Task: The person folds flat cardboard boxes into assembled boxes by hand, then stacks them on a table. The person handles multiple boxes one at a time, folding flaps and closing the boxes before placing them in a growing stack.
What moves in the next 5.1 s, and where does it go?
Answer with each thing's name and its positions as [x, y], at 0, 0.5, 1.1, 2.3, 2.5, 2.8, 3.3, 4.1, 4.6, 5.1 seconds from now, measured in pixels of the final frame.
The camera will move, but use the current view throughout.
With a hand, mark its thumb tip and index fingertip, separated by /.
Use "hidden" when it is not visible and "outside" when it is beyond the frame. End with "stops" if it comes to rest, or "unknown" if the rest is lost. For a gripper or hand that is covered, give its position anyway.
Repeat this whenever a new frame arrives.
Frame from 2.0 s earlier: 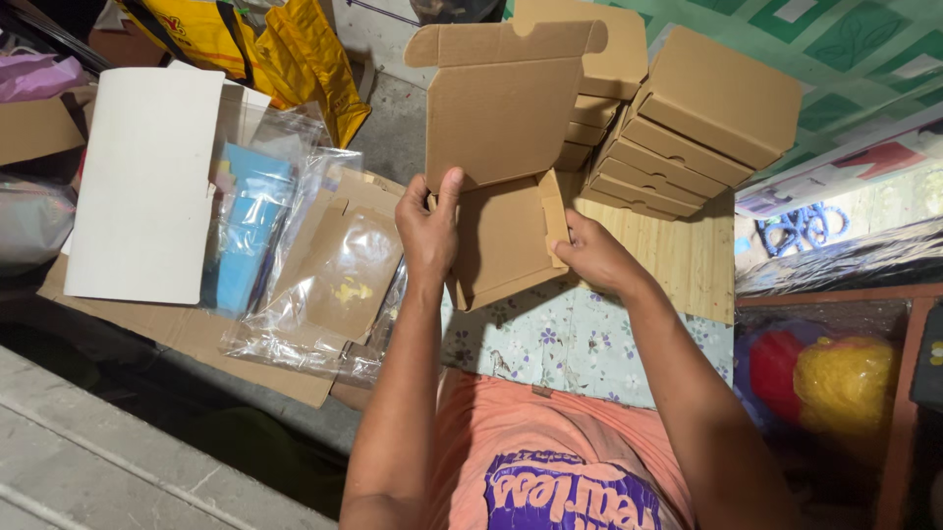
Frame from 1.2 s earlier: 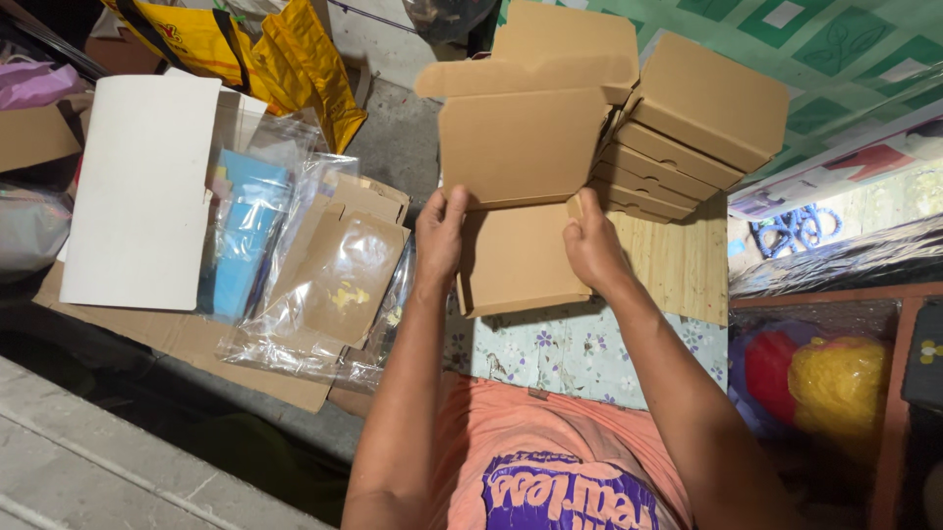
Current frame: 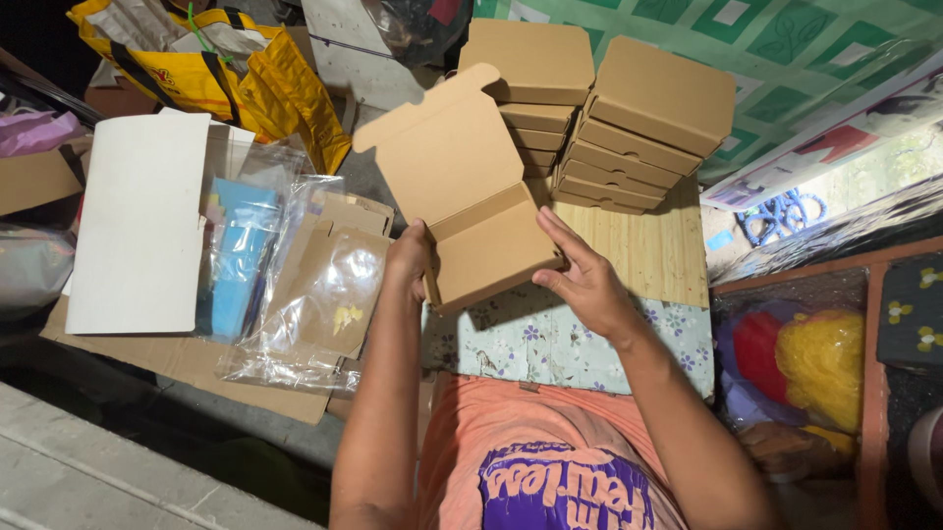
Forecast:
brown cardboard mailer box: [471, 209] [484, 209] [501, 223] [500, 215] [497, 217] [486, 203] [485, 205] [490, 202] [520, 233] [526, 259]
left hand: [416, 222]/[438, 226] [405, 212]/[447, 204] [483, 325]/[425, 230] [443, 262]/[436, 210] [445, 275]/[448, 217] [447, 284]/[436, 221] [457, 293]/[447, 218] [445, 254]/[417, 188] [472, 274]/[466, 230] [470, 259]/[472, 230]
right hand: [535, 278]/[540, 218] [563, 263]/[561, 232] [592, 286]/[590, 258] [572, 264]/[548, 221] [569, 270]/[544, 240] [573, 234]/[560, 200] [572, 248]/[565, 211] [560, 252]/[573, 198] [564, 232]/[554, 221] [565, 233]/[557, 232]

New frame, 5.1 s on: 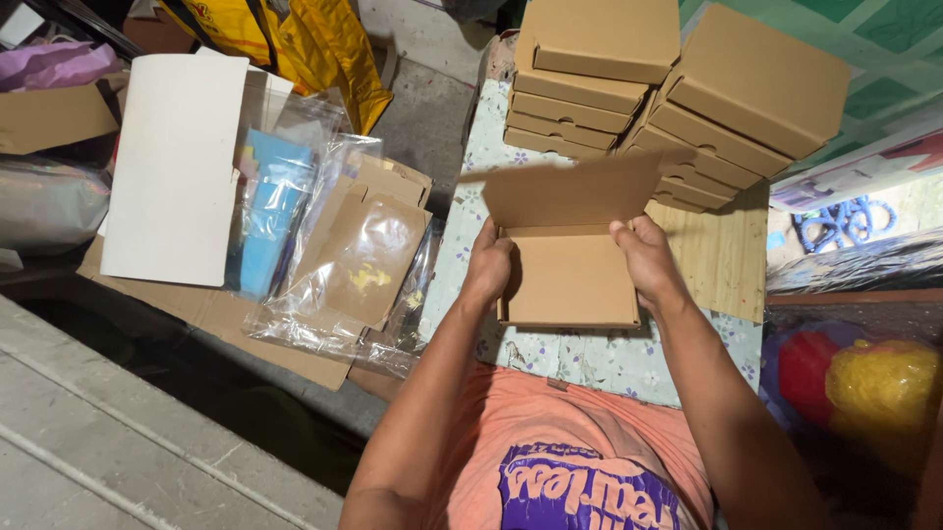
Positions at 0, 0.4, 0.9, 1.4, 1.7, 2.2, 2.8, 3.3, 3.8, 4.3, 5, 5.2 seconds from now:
brown cardboard mailer box: [567, 247] [558, 233] [549, 239] [558, 235] [554, 223] [569, 233] [573, 207] [561, 211] stops
left hand: [507, 241]/[511, 210] [503, 229]/[509, 197] [488, 204]/[503, 178] [497, 208]/[504, 176] [486, 197]/[480, 159] [526, 261]/[529, 186] [524, 228]/[517, 186] [519, 211]/[505, 170] [520, 214]/[505, 175] [522, 213]/[506, 175] [523, 208]/[507, 167] [521, 203]/[503, 152]
right hand: [614, 223]/[605, 221] [603, 215]/[592, 209] [616, 216]/[606, 195] [646, 199]/[629, 174] [619, 220]/[616, 188] [630, 225]/[604, 212] [633, 237]/[639, 187] [612, 227]/[611, 199] [664, 196]/[658, 185] [645, 192]/[642, 194] [641, 192]/[642, 175] [639, 194]/[641, 177]

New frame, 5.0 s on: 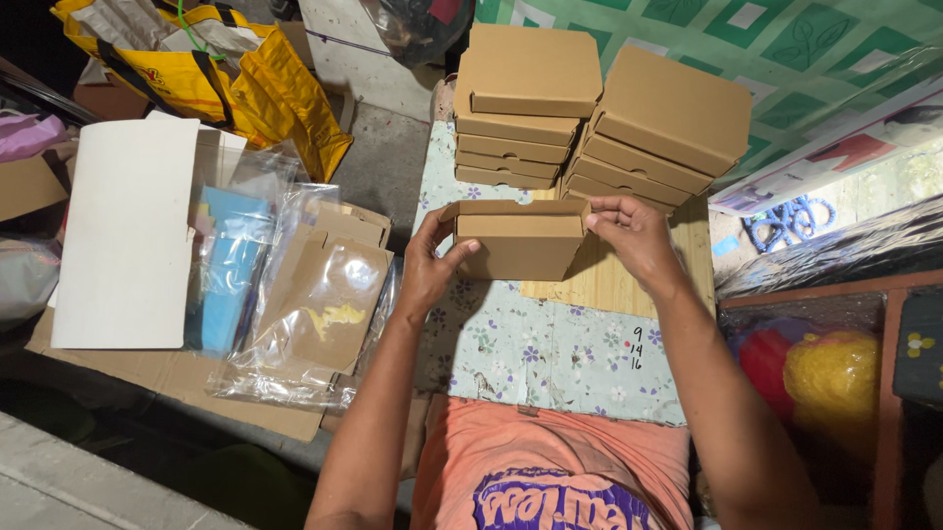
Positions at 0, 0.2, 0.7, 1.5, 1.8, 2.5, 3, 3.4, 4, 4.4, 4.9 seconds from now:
brown cardboard mailer box: [517, 240] [518, 238] [522, 241] [519, 258] [519, 262] [526, 261] [527, 265] [524, 266] [526, 268] [526, 245] [522, 247]
left hand: [480, 245]/[462, 207] [478, 240]/[456, 194] [480, 242]/[463, 198] [477, 250]/[475, 214] [478, 251]/[478, 217] [479, 253]/[478, 218] [480, 253]/[477, 223] [478, 253]/[475, 227] [480, 249]/[475, 209] [470, 245]/[465, 211] [469, 246]/[465, 213]
right hand: [590, 220]/[589, 203] [589, 222]/[589, 205] [579, 202]/[589, 176] [475, 213]/[466, 209] [482, 225]/[470, 220] [474, 215]/[473, 209] [473, 217]/[468, 219] [466, 232]/[464, 222] [465, 233]/[456, 228] [628, 179]/[621, 175] [599, 222]/[591, 206]

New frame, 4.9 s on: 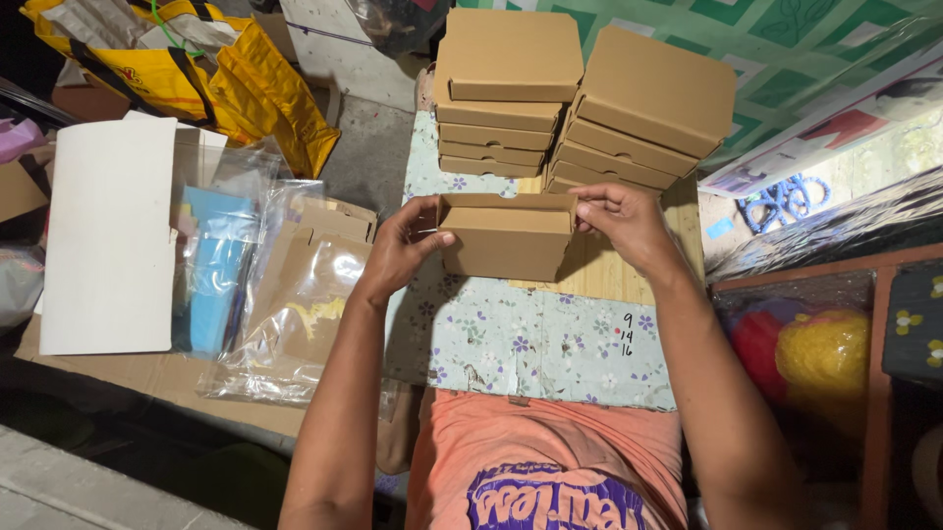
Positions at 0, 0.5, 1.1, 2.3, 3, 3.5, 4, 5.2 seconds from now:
right hand: [582, 210]/[574, 194] [570, 219]/[567, 210] [565, 235]/[561, 214] [568, 235]/[564, 214] [567, 256]/[565, 219] [561, 247]/[561, 224] [562, 241]/[565, 217] [559, 244]/[555, 222]

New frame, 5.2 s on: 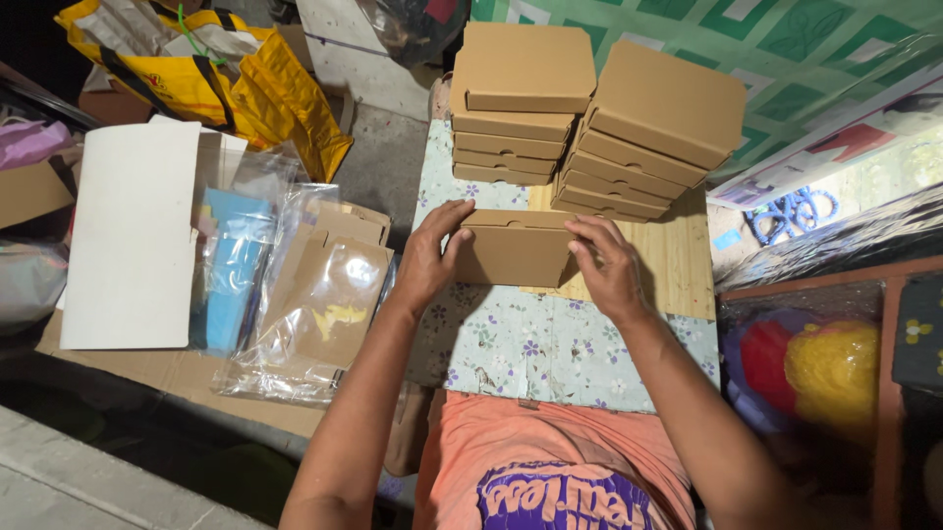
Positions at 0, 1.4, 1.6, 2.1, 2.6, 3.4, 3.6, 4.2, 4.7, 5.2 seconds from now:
brown cardboard mailer box: [513, 246] [495, 153] [521, 63] [516, 13] [517, 29] [517, 36] [515, 37] [512, 39] stops
left hand: [468, 231]/[472, 198] [413, 185]/[399, 159] [439, 115]/[423, 89] [454, 44]/[449, 37] [461, 49]/[450, 43] [462, 59]/[453, 50] [458, 59]/[452, 53] [454, 65]/[446, 52] [457, 67]/[444, 50] [463, 73]/[450, 53]
right hand: [573, 246]/[569, 224] [590, 209]/[578, 184] [622, 117]/[617, 83] [618, 9]/outside [584, 1]/outside [574, 19]/[584, 20] [571, 21]/[584, 14] [569, 27]/outside [565, 32]/[584, 12] [568, 34]/outside

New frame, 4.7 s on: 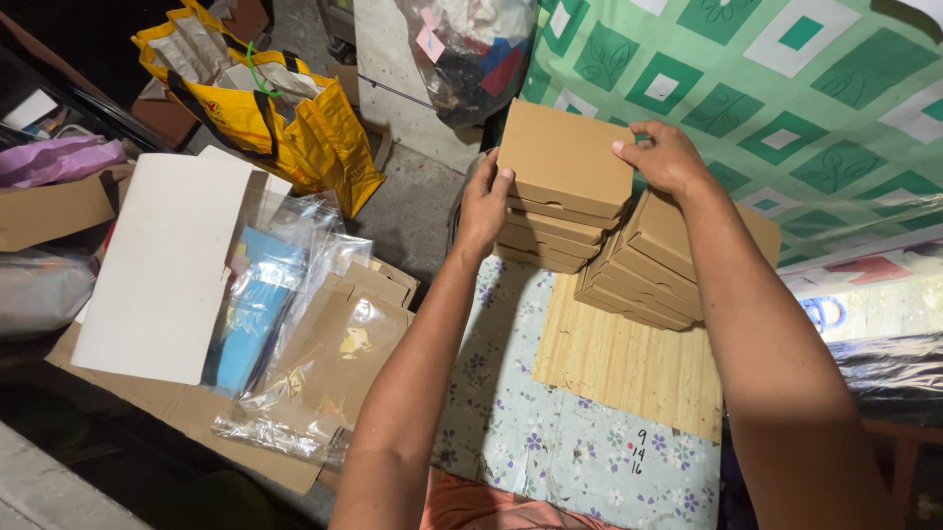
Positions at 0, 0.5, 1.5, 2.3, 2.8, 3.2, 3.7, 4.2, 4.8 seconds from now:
left hand: [508, 169]/[497, 147] [513, 177]/[503, 152] [525, 205]/[492, 150] [537, 206]/[492, 147] [532, 203]/[501, 150] [535, 219]/[494, 156] [442, 277]/[420, 250] [406, 294]/[387, 273] [515, 154]/[506, 159]
right hand: [617, 149]/[636, 131] [619, 151]/[639, 116] [620, 142]/[634, 119] [618, 154]/[627, 129] [627, 158]/[631, 145] [625, 162]/[629, 154] [547, 196]/[541, 189] [533, 214]/[529, 205] [620, 152]/[659, 120]

